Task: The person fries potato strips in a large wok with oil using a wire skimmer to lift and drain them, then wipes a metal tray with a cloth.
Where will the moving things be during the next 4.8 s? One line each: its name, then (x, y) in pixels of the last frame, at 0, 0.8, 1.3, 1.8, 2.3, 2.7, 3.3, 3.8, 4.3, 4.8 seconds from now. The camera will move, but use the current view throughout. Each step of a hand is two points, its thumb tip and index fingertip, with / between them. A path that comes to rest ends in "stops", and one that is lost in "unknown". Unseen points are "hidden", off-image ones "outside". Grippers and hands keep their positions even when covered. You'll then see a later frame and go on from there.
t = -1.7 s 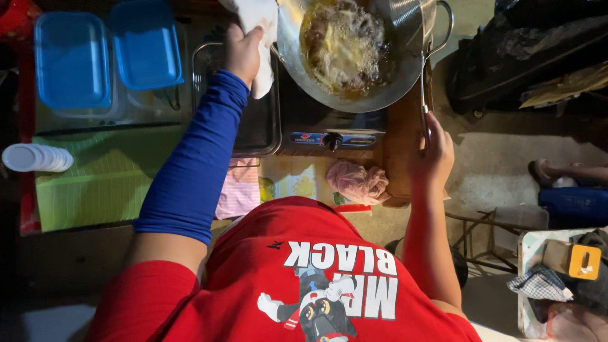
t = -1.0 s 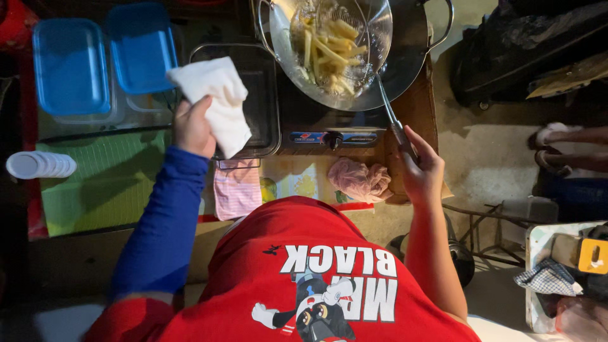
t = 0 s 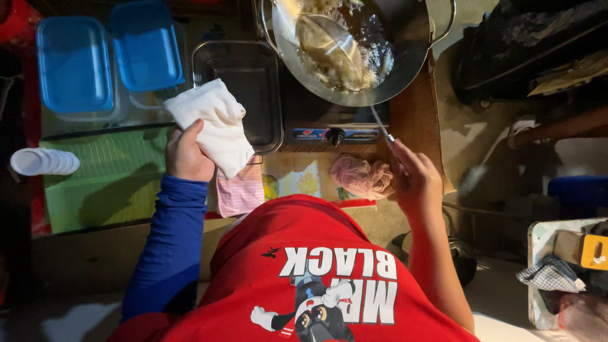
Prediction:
wire skimmer: (329, 46) (405, 23) (344, 41) (351, 29) (338, 29) (329, 43) (364, 38) (405, 19) (344, 38) (350, 41)
bunch of potato strips: (334, 52) (331, 50) (325, 42) (343, 33) (319, 54) (333, 50) (345, 43) (330, 43) (321, 47) (330, 53)
right hand: (398, 164)/(398, 142) (418, 138)/(427, 120) (384, 136)/(383, 122) (391, 142)/(398, 124) (397, 162)/(398, 140) (390, 167)/(394, 143) (414, 152)/(417, 132) (417, 131)/(425, 113) (391, 141)/(394, 124) (404, 159)/(407, 138)

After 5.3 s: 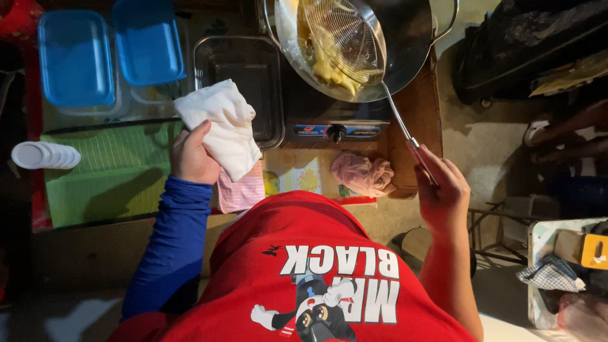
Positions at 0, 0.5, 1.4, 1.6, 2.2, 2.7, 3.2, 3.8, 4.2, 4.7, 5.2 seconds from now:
wire skimmer: (348, 40) (330, 52) (403, 28) (371, 33) (334, 36) (320, 37) (357, 24) (379, 25) (361, 26) (329, 40) (344, 35)
bunch of potato strips: (331, 55) (334, 55) (335, 44) (340, 39) (317, 36) (319, 37) (353, 25) (379, 25) (359, 26) (326, 41) (340, 35)
right hand: (419, 168)/(423, 146) (407, 167)/(407, 147) (409, 139)/(418, 122) (391, 137)/(396, 121) (375, 136)/(372, 124) (380, 136)/(372, 124) (403, 120)/(396, 110) (400, 122)/(404, 113) (379, 126)/(385, 113) (383, 135)/(378, 126) (396, 130)/(390, 123)

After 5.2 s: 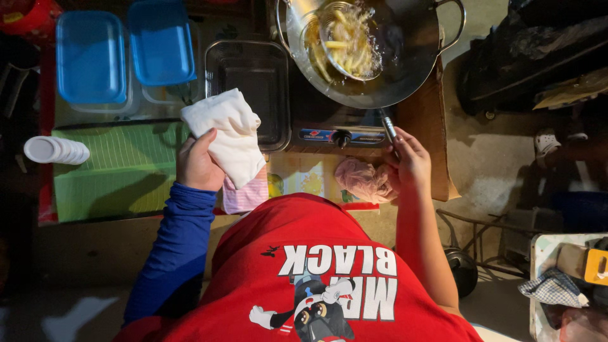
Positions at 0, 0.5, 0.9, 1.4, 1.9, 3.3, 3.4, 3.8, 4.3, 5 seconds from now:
wire skimmer: (351, 42) (381, 34) (396, 34) (357, 40) (337, 49) (365, 43) (366, 46) (358, 44) (329, 45) (372, 33)
bunch of potato strips: (348, 42) (380, 35) (383, 38) (334, 42) (326, 51) (361, 39) (360, 42) (354, 41) (330, 45) (368, 36)
right hand: (400, 137)/(394, 129) (408, 128)/(411, 119) (412, 136)/(421, 123) (387, 138)/(392, 124) (389, 144)/(385, 134) (410, 137)/(409, 128) (415, 138)/(413, 129) (411, 133)/(408, 123) (399, 137)/(391, 127) (411, 129)/(409, 121)

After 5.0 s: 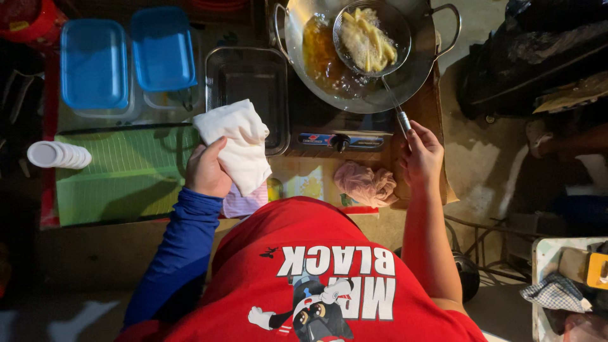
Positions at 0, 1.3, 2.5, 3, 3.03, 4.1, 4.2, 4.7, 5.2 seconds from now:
wire skimmer: (371, 37) (355, 48) (346, 48) (358, 39) (358, 39) (349, 46) (348, 53) (355, 55) (345, 51)
bunch of potato strips: (367, 40) (349, 47) (345, 48) (356, 38) (356, 38) (350, 42) (344, 51) stops
right hand: (411, 131)/(410, 123) (414, 135)/(410, 126) (403, 141)/(400, 132) (394, 146)/(396, 134) (393, 146)/(396, 134) (400, 138)/(399, 128) (409, 139)/(406, 130) stops

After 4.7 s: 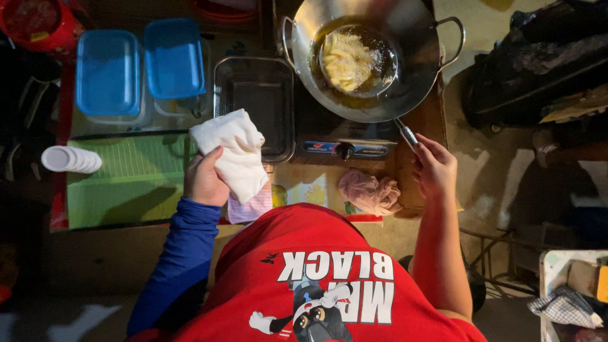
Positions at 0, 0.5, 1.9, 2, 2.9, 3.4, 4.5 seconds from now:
white cloth: (234, 151) (236, 150) (240, 151) (240, 152) (255, 175) (253, 147) (281, 17)
wire skimmer: (357, 62) (347, 58) (350, 53) (350, 53) (355, 77) (373, 43) (386, 54)
bunch of potato strips: (347, 61) (345, 58) (349, 53) (349, 53) (353, 76) (370, 42) (371, 57)
left hand: (220, 148)/(225, 135) (221, 148)/(226, 134) (224, 149)/(231, 138) (224, 149)/(231, 138) (240, 171)/(247, 162) (238, 144)/(244, 133) (290, 40)/(286, 32)
right hand: (416, 144)/(412, 136) (412, 142)/(408, 134) (392, 150)/(392, 137) (394, 151)/(392, 137) (380, 170)/(369, 174) (373, 143)/(365, 144) (418, 138)/(421, 128)

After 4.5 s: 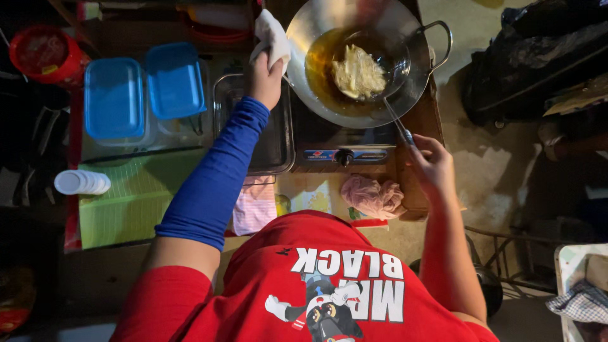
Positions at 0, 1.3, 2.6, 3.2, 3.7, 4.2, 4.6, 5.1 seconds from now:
wire skimmer: (372, 68) (350, 67) (352, 51) (357, 59) (351, 65) (358, 67) (355, 63) (350, 59)
bunch of potato strips: (358, 72) (340, 69) (347, 49) (355, 59) (348, 63) (349, 66) (345, 64) (345, 57)
right hand: (409, 147)/(411, 137) (407, 142)/(405, 138) (382, 156)/(386, 147) (392, 145)/(394, 140) (407, 146)/(406, 140) (411, 144)/(409, 138) (406, 141)/(405, 136) (392, 152)/(393, 144)

